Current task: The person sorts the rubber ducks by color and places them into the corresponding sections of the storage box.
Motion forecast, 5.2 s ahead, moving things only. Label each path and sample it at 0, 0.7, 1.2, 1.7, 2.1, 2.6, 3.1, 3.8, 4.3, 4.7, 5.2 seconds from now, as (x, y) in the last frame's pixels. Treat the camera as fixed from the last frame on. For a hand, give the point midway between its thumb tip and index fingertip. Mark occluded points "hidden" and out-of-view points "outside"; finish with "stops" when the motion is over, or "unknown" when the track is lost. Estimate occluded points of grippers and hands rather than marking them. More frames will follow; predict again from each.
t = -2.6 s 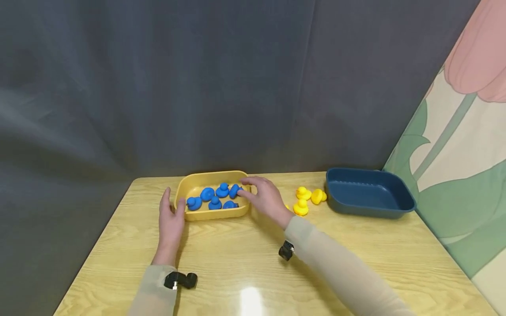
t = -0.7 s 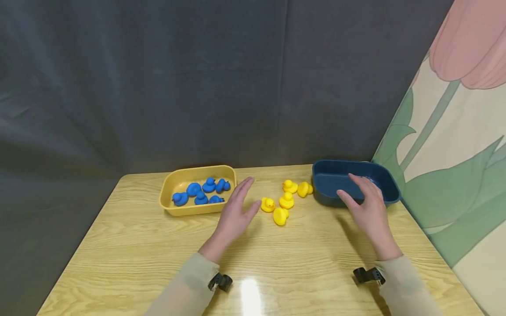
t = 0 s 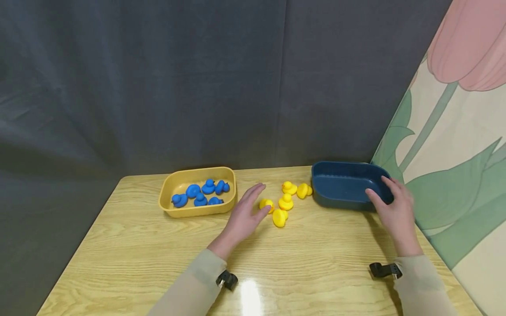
yellow rubber duck: (266, 205) (266, 205) (266, 206) (266, 207) (266, 203) (274, 193) (297, 190) (324, 186) (328, 196) (330, 183) (330, 183)
left hand: (274, 195) (278, 198) (278, 203) (275, 206) (274, 201) (283, 190) (308, 186) (331, 182) (334, 182) (322, 182) (303, 192)
right hand: (382, 183) (391, 189) (392, 191) (393, 191) stops

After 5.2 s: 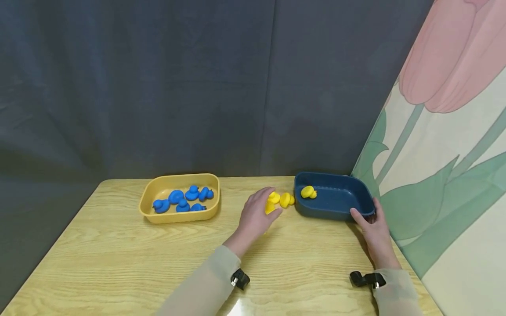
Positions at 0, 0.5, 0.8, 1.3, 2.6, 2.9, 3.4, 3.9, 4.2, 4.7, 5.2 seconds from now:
yellow rubber duck: (261, 224) (261, 224) (262, 224) (262, 225) (298, 196) (305, 193) (304, 197) (309, 197) stops
left hand: (285, 200) (273, 215) (271, 219) (270, 222) (307, 194) (313, 192) (312, 192) (291, 194) (279, 199) (279, 205) (277, 207)

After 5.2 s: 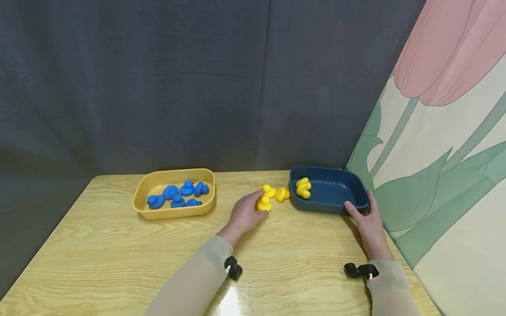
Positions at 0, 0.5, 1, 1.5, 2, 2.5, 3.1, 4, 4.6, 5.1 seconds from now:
yellow rubber duck: (264, 204) (265, 205) (266, 202) (282, 192) (299, 189) (305, 195) stops
yellow rubber duck: (269, 190) (269, 190) (269, 190) (269, 190) (269, 190) (269, 190) (269, 190) (270, 191) (268, 189) (278, 181)
left hand: (272, 202) (272, 203) (274, 201) (290, 191) (306, 187) (306, 184) (285, 183) (276, 190) (274, 189) (285, 181)

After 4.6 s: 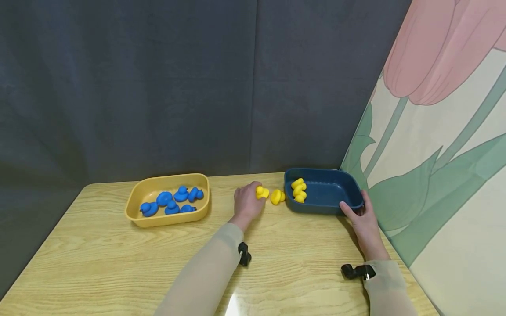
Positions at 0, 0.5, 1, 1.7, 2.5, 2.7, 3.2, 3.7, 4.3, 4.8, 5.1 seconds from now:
yellow rubber duck: (263, 192) (272, 184) (286, 185) (304, 188) (344, 203) stops
yellow rubber duck: (277, 197) (277, 197) (277, 197) (277, 197) (277, 197) (277, 197) (277, 196) (275, 195) (277, 188) (286, 184) (289, 183)
left hand: (269, 192) (280, 183) (294, 183) (312, 188) (291, 185) (287, 187) (285, 196) (281, 194) (282, 187) (290, 181) (294, 181)

